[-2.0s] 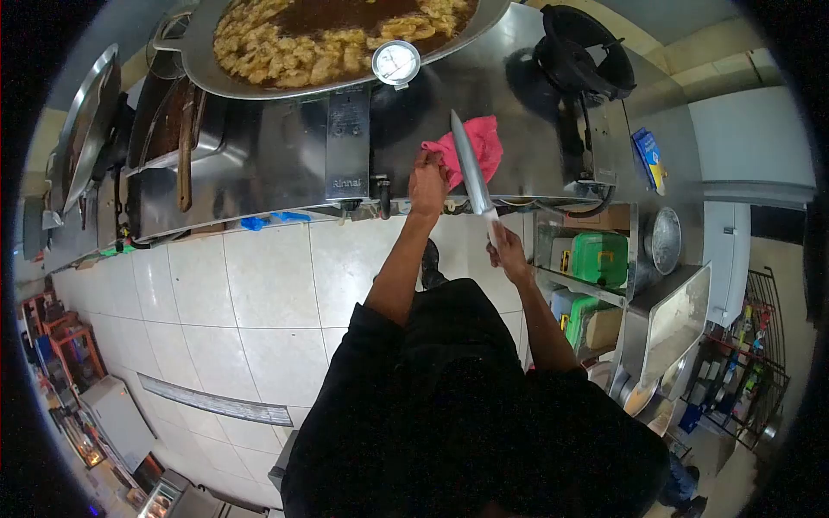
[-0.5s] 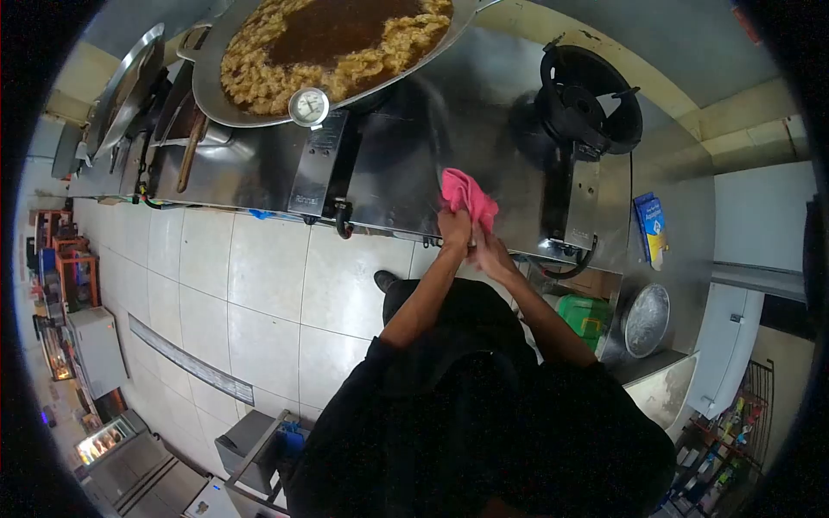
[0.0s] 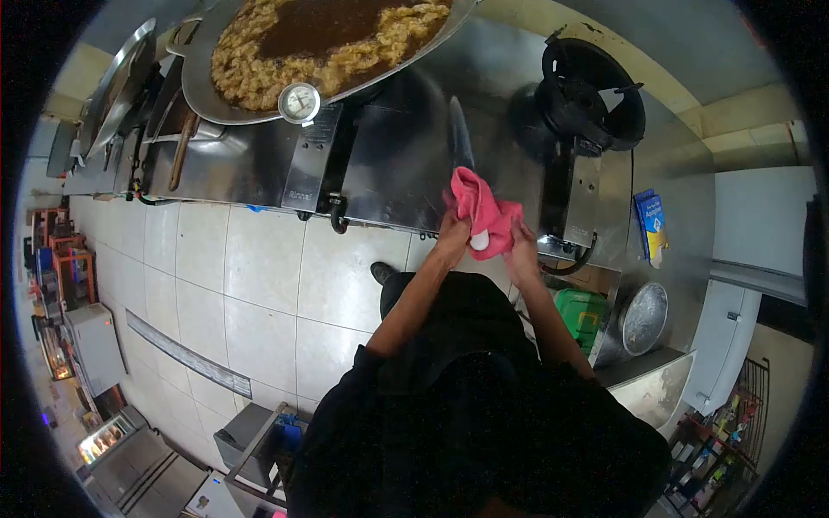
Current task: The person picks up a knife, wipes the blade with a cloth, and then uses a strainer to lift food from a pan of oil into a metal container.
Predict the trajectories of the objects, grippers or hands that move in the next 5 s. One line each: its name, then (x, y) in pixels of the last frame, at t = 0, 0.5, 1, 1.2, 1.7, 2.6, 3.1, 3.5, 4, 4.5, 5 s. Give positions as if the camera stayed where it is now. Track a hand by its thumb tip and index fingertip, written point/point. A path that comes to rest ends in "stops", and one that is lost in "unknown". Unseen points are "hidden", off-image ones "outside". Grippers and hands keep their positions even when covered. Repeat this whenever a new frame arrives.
large white-handled chef's knife: (465, 166) (460, 163) (466, 170) (460, 173) (486, 194) (493, 173) (501, 177) (500, 189) (500, 177) (491, 177) (504, 163)
pink cloth: (484, 211) (480, 209) (480, 216) (472, 219) (474, 218) (472, 210) (471, 221) (473, 218) (468, 233) (468, 227) (482, 239)
left hand: (478, 215)/(484, 202) (472, 217)/(482, 209) (463, 203)/(474, 196) (473, 215)/(482, 209) (472, 226)/(471, 220) (470, 216)/(478, 213) (474, 256)/(450, 205) (447, 241)/(446, 209) (490, 248)/(489, 224) (485, 235)/(482, 215) (484, 243)/(482, 216)
right hand: (513, 221)/(503, 214) (483, 231)/(491, 210) (518, 210)/(506, 201) (501, 218)/(490, 211) (490, 212)/(482, 212) (499, 201)/(491, 198) (508, 205)/(493, 200) (506, 200)/(487, 196) (496, 209)/(486, 207) (494, 213)/(493, 211) (519, 237)/(499, 228)

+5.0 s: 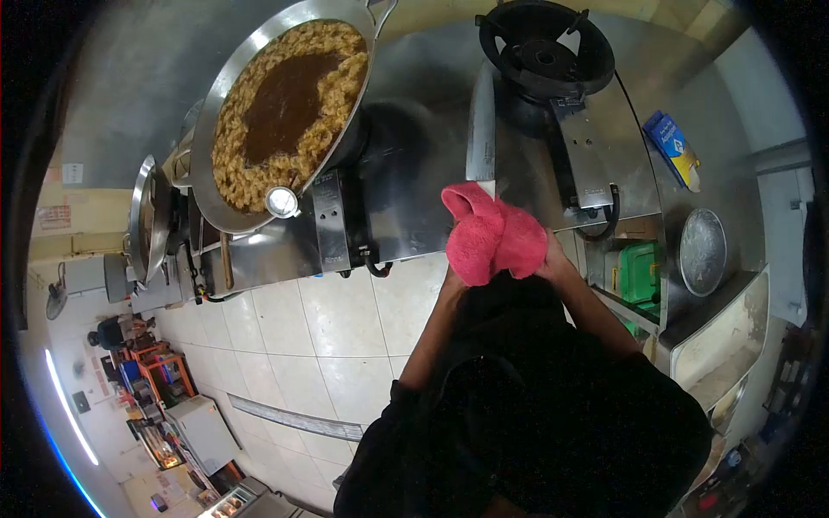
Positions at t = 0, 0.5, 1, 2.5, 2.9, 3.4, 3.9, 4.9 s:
large white-handled chef's knife: (482, 159) (493, 181) (509, 170) (523, 176) (487, 196) (469, 191) (484, 188) (491, 249)
pink cloth: (492, 237) (487, 239) (492, 241) (496, 240) (501, 245) (518, 223) (489, 232) (510, 185)
left hand: (491, 241)/(482, 216) (499, 242)/(492, 220) (514, 252)/(504, 232) (488, 266)/(490, 257) (462, 259)/(457, 251) (477, 263)/(474, 264) (487, 259)/(488, 258) (470, 309)/(468, 316)
right hand: (529, 220)/(508, 219) (505, 223)/(499, 215) (519, 204)/(508, 215) (525, 193)/(518, 188) (501, 212)/(491, 211) (546, 189)/(518, 190) (483, 227)/(477, 224) (530, 151)/(528, 146)

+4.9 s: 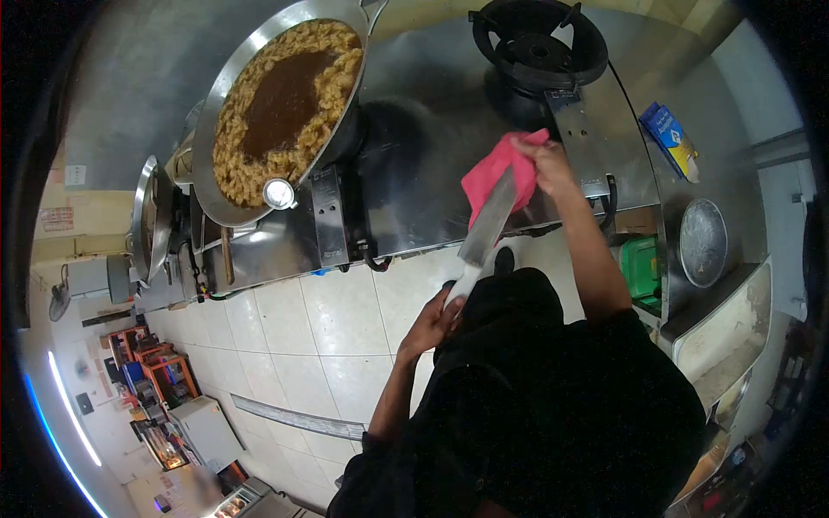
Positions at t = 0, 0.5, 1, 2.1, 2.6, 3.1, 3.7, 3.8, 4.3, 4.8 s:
large white-handled chef's knife: (482, 237) (441, 221) (460, 238) (447, 235) (439, 232) (446, 218) (441, 232) (441, 234) (443, 241) (445, 223)
pink cloth: (500, 174) (510, 161) (503, 137) (447, 147) (453, 112) (472, 146) (457, 116) (444, 130) (449, 144) (439, 139)
left hand: (462, 297)/(461, 305) (440, 278)/(442, 290) (462, 283)/(466, 293) (451, 269)/(461, 277) (447, 272)/(439, 274) (454, 264)/(451, 268) (449, 278)/(451, 282) (448, 277)/(453, 282) (443, 284)/(451, 288) (431, 300)/(443, 299)
right hand: (518, 139)/(517, 134) (524, 163)/(515, 165) (485, 194)/(474, 176) (438, 179)/(437, 181) (450, 116)/(443, 118) (478, 182)/(473, 176) (446, 109)/(447, 115) (449, 151)/(445, 152) (468, 138)/(467, 139) (464, 173)/(449, 166)

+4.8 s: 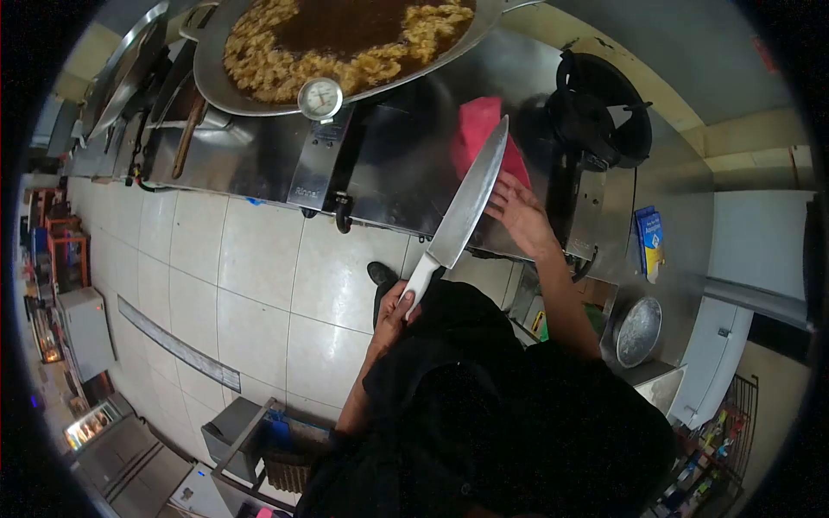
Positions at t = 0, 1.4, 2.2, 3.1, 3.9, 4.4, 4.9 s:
large white-handled chef's knife: (459, 220) (433, 222) (461, 217) (466, 268) (321, 363) (323, 351) (341, 314)
pink cloth: (490, 140) (490, 155) (471, 229) (447, 245) (289, 383) (300, 343) (364, 260)
left hand: (412, 291)/(421, 294) (397, 293)/(408, 297) (418, 293)/(427, 294) (401, 333)/(411, 338) (323, 408)/(340, 416) (316, 406)/(331, 408) (322, 359)/(335, 357)
right hand: (513, 188)/(495, 171) (536, 200)/(536, 187) (512, 231)/(496, 208) (489, 250)/(479, 234) (307, 365)/(302, 360) (323, 327)/(310, 314) (400, 239)/(381, 225)

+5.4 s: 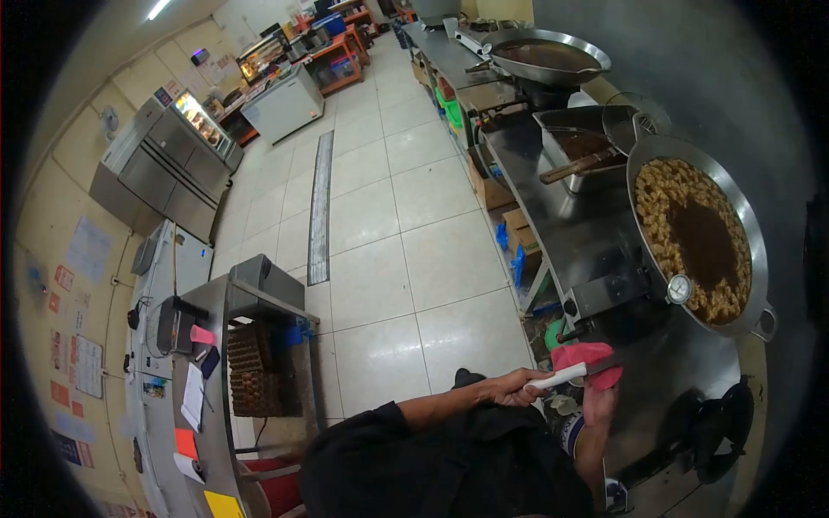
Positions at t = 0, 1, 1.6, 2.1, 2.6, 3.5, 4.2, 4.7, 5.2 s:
large white-handled chef's knife: (596, 366) (612, 382) (596, 400) (587, 400) (578, 390) (538, 359) (482, 315) (442, 289) (393, 226)
pink cloth: (587, 363) (646, 356) (666, 411) (651, 390) (649, 381) (660, 352) (631, 397) (599, 219) (614, 253)
left hand: (549, 373)/(550, 387) (553, 392)/(555, 407) (560, 407)/(549, 407) (554, 402)/(546, 407) (545, 397)/(538, 403) (494, 379)/(483, 388) (452, 355)/(453, 368) (428, 330)/(435, 338) (380, 252)/(385, 260)
right hand: (605, 377)/(608, 358) (663, 364)/(668, 362) (657, 414)/(661, 410) (627, 387)/(632, 385) (630, 379)/(630, 377) (645, 370)/(660, 358) (615, 400)/(628, 391) (594, 248)/(610, 235) (593, 258)/(611, 259)

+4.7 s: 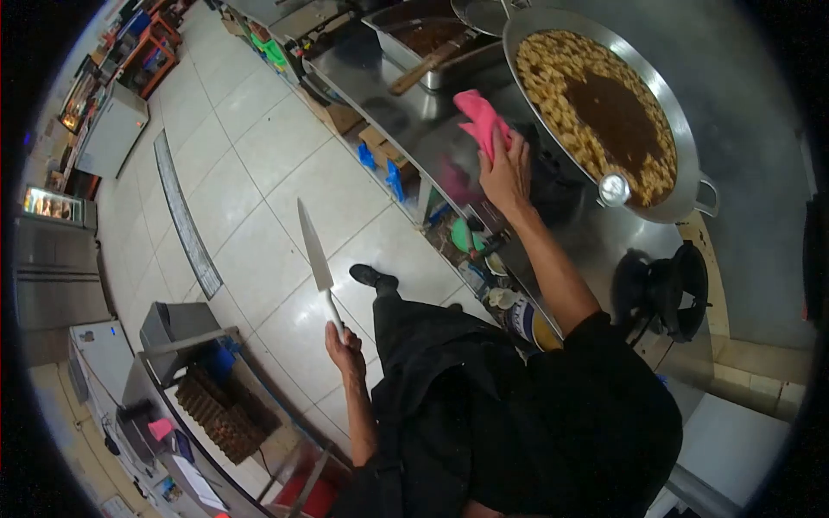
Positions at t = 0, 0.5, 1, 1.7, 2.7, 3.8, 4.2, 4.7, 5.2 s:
large white-handled chef's knife: (320, 269) (241, 218) (244, 151) (265, 108) (227, 157) (277, 193) (318, 164) (314, 122) (309, 89)
pink cloth: (483, 120) (506, 145) (530, 104) (422, 108) (340, 104) (520, 235) (575, 290) stops
left hand: (329, 323)/(341, 326) (240, 257)/(249, 263) (231, 184)/(240, 188) (242, 140)/(245, 149) (213, 188)/(218, 196) (266, 229)/(276, 237) (302, 217)/(308, 230) (287, 165)/(293, 178) (295, 123)/(301, 132)
right hand: (485, 156)/(501, 134) (480, 154)/(502, 149) (510, 97)/(516, 96) (445, 117)/(442, 108) (342, 112)/(344, 107) (559, 248)/(562, 230) (508, 243)/(511, 242) (398, 12)/(415, 21) (403, 15)/(402, 11)

